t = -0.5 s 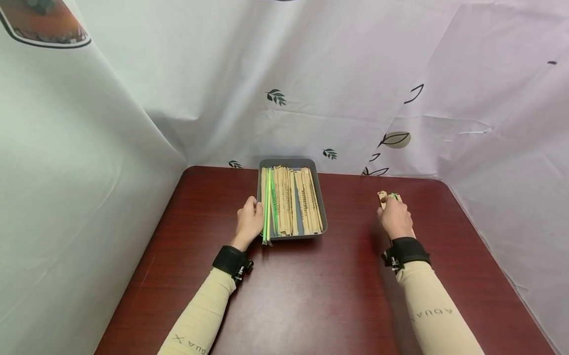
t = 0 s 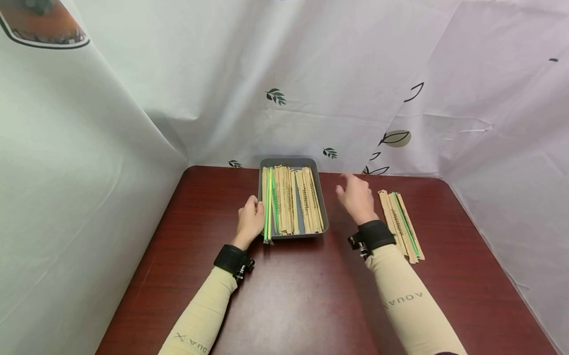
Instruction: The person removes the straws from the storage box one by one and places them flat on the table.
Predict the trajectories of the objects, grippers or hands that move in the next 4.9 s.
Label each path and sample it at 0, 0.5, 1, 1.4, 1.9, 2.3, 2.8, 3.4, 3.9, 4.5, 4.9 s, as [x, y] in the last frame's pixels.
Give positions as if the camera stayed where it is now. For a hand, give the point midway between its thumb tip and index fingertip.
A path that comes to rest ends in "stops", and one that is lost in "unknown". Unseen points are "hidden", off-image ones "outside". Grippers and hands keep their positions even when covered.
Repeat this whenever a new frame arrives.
brown paper-wrapped straw: hidden hidden [297, 201] [296, 202] [296, 201] [313, 191] [363, 200] [387, 223] stops
right hand: [342, 181] [304, 192] [294, 207] [294, 205] [294, 204] [313, 188] [367, 199] [391, 226] [394, 227] [347, 185] [312, 186]

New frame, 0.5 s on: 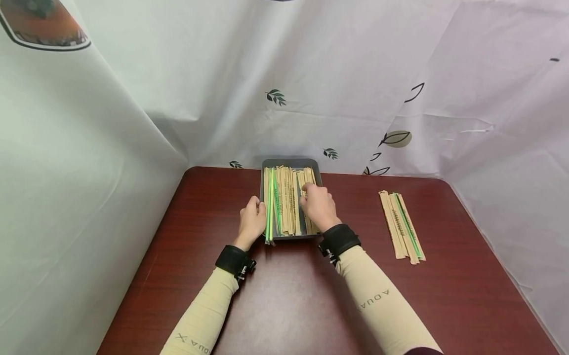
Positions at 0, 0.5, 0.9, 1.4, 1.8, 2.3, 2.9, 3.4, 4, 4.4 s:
brown paper-wrapped straw: hidden [297, 202] [297, 202] [297, 202] [313, 191] [363, 201] [388, 223] stops
right hand: [304, 193] [295, 207] [294, 205] [294, 205] [314, 189] [367, 200] [392, 226] [395, 227] [348, 185] [312, 187]

